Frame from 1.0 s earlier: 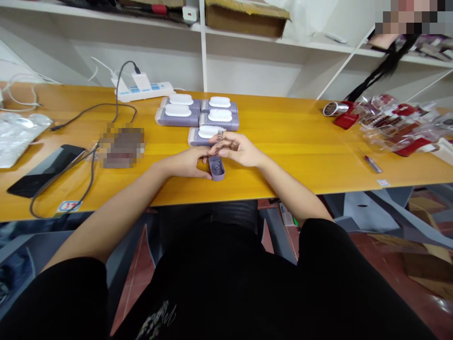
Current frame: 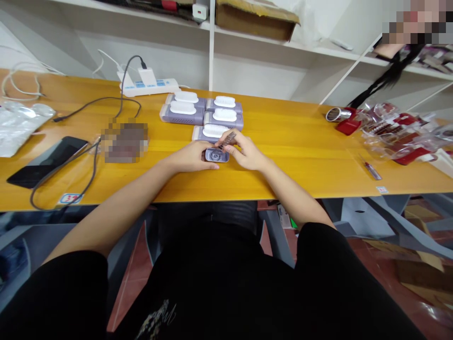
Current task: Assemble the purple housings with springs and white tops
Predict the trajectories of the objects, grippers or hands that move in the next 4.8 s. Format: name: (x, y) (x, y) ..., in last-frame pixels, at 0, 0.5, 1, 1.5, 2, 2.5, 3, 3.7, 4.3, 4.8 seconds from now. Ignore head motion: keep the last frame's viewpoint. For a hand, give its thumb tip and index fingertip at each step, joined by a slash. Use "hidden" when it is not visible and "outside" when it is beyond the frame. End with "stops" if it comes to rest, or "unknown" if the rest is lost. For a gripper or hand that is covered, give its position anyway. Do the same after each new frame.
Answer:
purple end cap: (216, 155) (215, 153) (215, 151) (214, 151) (214, 151) (214, 151) (209, 151) stops
metal coil spring: (227, 141) (233, 143) (236, 143) (237, 146) (239, 144) (235, 150) (231, 153) stops
left hand: (219, 167)/(219, 157) (219, 163)/(220, 153) (211, 156)/(221, 150) (213, 156)/(219, 150) (213, 155)/(218, 148) (212, 158)/(217, 149) (210, 158)/(214, 153) (208, 157)/(217, 151) (213, 157)/(219, 149) (213, 156)/(218, 149)
right hand: (223, 147)/(219, 143) (224, 152)/(223, 146) (225, 154)/(226, 147) (228, 156)/(227, 151) (231, 155)/(229, 150) (223, 157)/(222, 151) (217, 157)/(217, 154) (218, 157)/(220, 154) (218, 158)/(218, 151) (218, 159)/(220, 155)

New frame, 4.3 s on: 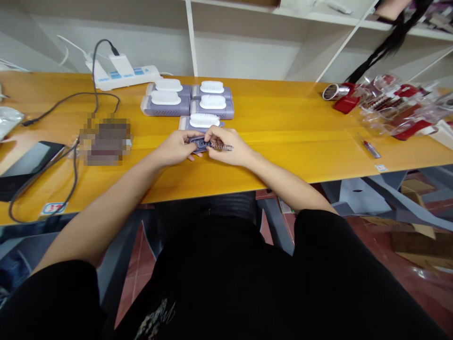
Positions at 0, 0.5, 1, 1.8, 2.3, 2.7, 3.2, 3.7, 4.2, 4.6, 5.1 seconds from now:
purple end cap: (198, 144) (198, 144) (196, 146) (198, 147) (199, 146) (199, 144) (201, 147) (203, 144) (205, 134) (223, 112) (257, 124)
metal coil spring: (220, 146) (221, 147) (218, 153) (219, 141) (221, 138) (222, 138) (224, 136) (216, 130) (198, 117) (204, 94) (237, 123)
left hand: (204, 150)/(210, 140) (205, 149)/(209, 141) (203, 150)/(209, 144) (210, 160)/(215, 143) (204, 158)/(213, 142) (198, 159)/(210, 142) (201, 159)/(210, 147) (207, 159)/(211, 147) (205, 142)/(205, 145) (207, 137)/(204, 119) (195, 139)/(191, 117)
right hand: (209, 150)/(208, 143) (209, 151)/(210, 147) (207, 153)/(207, 152) (208, 148)/(207, 143) (209, 145)/(209, 143) (208, 146)/(208, 143) (206, 146)/(208, 142) (208, 149)/(204, 128) (201, 152)/(203, 116) (209, 130)/(217, 86) (255, 139)/(250, 113)

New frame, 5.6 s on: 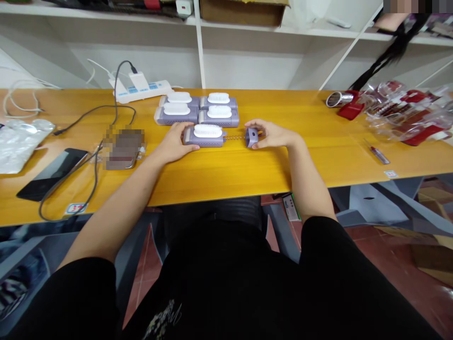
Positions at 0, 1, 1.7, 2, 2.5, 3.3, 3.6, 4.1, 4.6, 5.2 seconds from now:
purple end cap: (251, 137) (236, 140) (236, 140) (235, 140) (233, 144) (231, 142) (231, 142) (232, 142) (232, 142) hidden
purple housing: (205, 138) (209, 143) (210, 143) (209, 142) (208, 144) (209, 145) (209, 145) (212, 146) stops
white oval brush top: (207, 131) (212, 135) (212, 135) (211, 134) (210, 136) (211, 138) stops
left hand: (198, 148)/(194, 126) (208, 153)/(203, 130) (209, 153)/(204, 131) (208, 153)/(204, 130) (207, 155)/(205, 132) stops
right hand: (251, 151)/(244, 130) (236, 153)/(226, 133) (234, 151)/(230, 136) (233, 151)/(228, 136) (230, 154)/(225, 141) (230, 157)/(223, 134) (231, 156)/(223, 135) (226, 157)/(221, 135) (222, 159)/(220, 136) (221, 160)/(217, 133)

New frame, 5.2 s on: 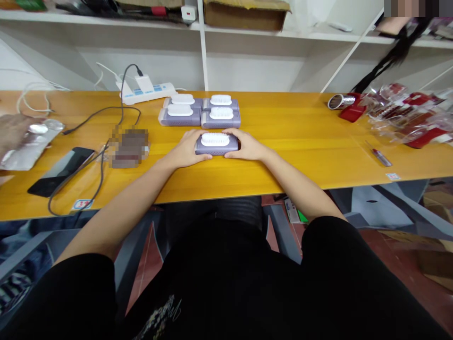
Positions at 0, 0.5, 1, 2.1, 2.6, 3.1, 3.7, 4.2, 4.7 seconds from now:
purple housing: (216, 146) (215, 146) (208, 141) (201, 131) stops
white oval brush top: (215, 140) (215, 140) (208, 135) (201, 124) stops
clear plastic cap: hidden hidden (188, 140) (183, 130) stops
left hand: (211, 158)/(208, 134) (210, 158)/(208, 135) (202, 152)/(199, 131) (188, 123)/(173, 109) unknown
right hand: (223, 160)/(219, 134) (224, 160)/(219, 134) (221, 150)/(220, 134) (226, 133)/(224, 117) unknown

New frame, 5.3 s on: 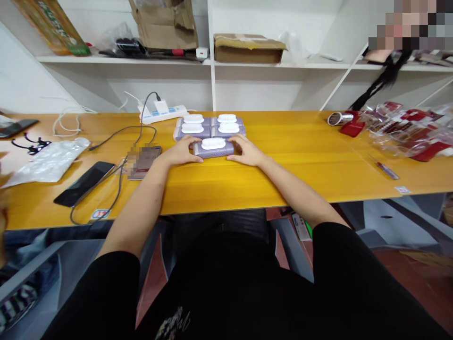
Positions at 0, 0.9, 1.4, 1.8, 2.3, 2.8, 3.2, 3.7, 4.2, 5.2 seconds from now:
purple housing: (213, 149) (221, 152) (228, 156) (229, 156) (229, 157) (228, 157) (224, 158) (224, 154) (223, 151) (236, 155)
white oval brush top: (213, 144) (221, 147) (228, 151) (229, 151) (230, 150) (228, 152) (226, 152) (230, 150) (230, 149) (247, 165)
small white roller insert: hidden (204, 152) (210, 157) (211, 157) (211, 156) (210, 156) (210, 154) (211, 151) (213, 148) (225, 158)
left hand: (203, 162)/(202, 143) (199, 162)/(201, 145) (196, 168)/(200, 151) (196, 167)/(195, 147) (211, 170)/(210, 150) (220, 169)/(218, 149) (226, 169)/(221, 153) (222, 163)/(218, 143) (216, 143)/(213, 141) (227, 156)/(228, 154)
right hand: (226, 160)/(224, 142) (230, 161)/(229, 144) (239, 166)/(232, 144) (240, 166)/(234, 146) (234, 168)/(231, 147) (230, 167)/(228, 147) (219, 159)/(219, 151) (225, 167)/(223, 144) (222, 167)/(222, 138) (228, 159)/(223, 153)

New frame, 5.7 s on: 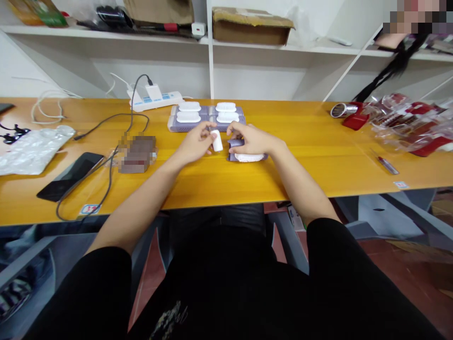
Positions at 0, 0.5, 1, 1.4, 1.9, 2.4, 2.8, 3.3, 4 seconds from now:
purple housing: (241, 150) (249, 161) (249, 161) (249, 161) (249, 161) (246, 161) (241, 162) stops
white oval brush top: (249, 157) (248, 155) (248, 155) (248, 155) (248, 155) (243, 154) (239, 154) (240, 151) (208, 146)
clear plastic cap: (190, 140) (190, 140) (190, 140) (193, 152) (190, 149) stops
small white roller insert: (217, 141) (190, 144) (190, 145) (192, 148) (190, 146) stops
left hand: (216, 135)/(217, 128) (192, 139)/(192, 140) (197, 140)/(189, 139) (195, 139)/(189, 138) (194, 159)/(193, 146) (240, 171)/(238, 143) (234, 171)/(234, 149) (235, 172)/(233, 150) (193, 159)/(194, 136)
right hand: (231, 153)/(226, 138) (228, 149)/(228, 146) (227, 148)/(227, 146) (228, 147)/(227, 146) (238, 141)/(237, 139) (238, 163)/(237, 155) (234, 161)/(232, 156) (235, 155)/(232, 154) (212, 146)/(203, 147)

